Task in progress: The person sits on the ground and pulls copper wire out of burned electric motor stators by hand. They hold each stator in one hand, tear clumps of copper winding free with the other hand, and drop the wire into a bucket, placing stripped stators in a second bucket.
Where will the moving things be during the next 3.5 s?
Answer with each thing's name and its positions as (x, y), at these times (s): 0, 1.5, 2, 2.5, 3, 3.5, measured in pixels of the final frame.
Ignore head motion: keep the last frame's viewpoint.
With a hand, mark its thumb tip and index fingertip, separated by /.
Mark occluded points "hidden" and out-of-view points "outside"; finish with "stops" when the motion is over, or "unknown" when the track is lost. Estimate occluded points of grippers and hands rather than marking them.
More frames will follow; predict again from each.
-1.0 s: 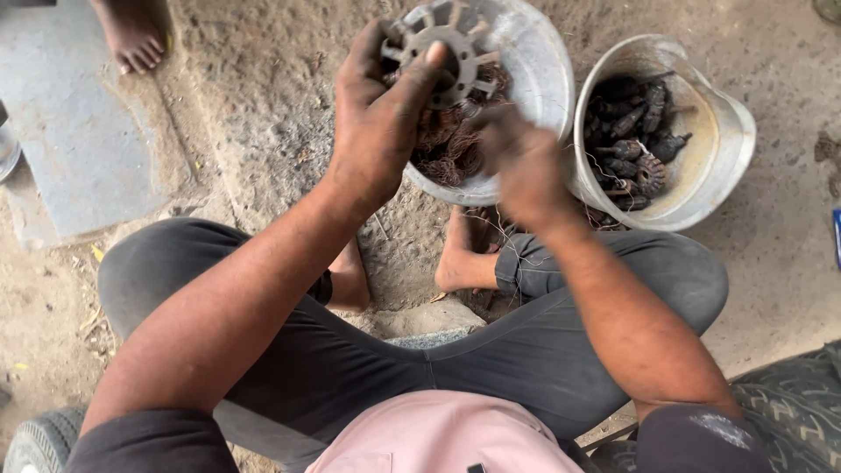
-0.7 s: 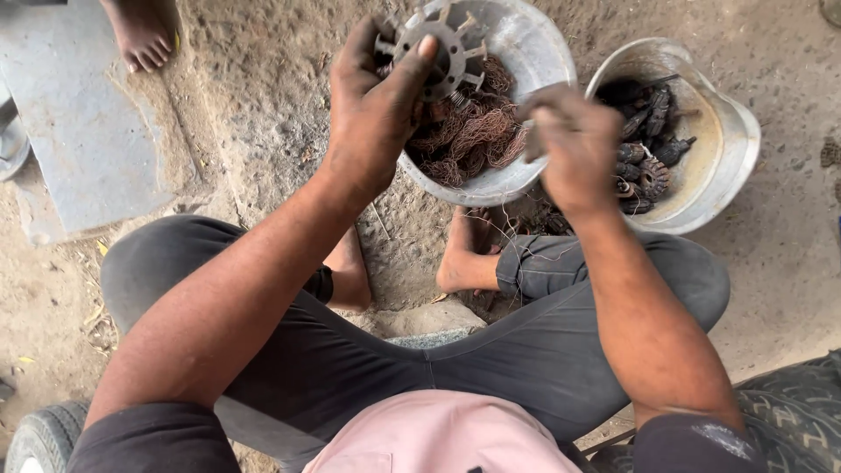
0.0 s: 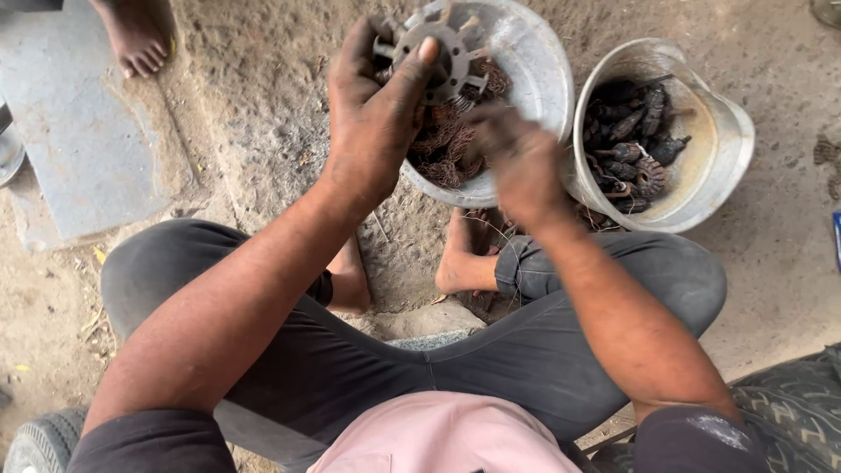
toothed metal motor stator with copper winding: (431, 58) (411, 47) (432, 72) (424, 54) (429, 66) (433, 70)
left hand: (427, 46)/(414, 36) (412, 35)/(405, 17) (426, 59)/(416, 57) (424, 44)/(411, 37) (425, 61)/(417, 52) (430, 61)/(419, 54)
right hand: (474, 131)/(462, 128) (518, 129)/(496, 143) (456, 151)/(455, 143) (494, 137)/(474, 139) (460, 155)/(461, 134) (443, 181)/(450, 160)

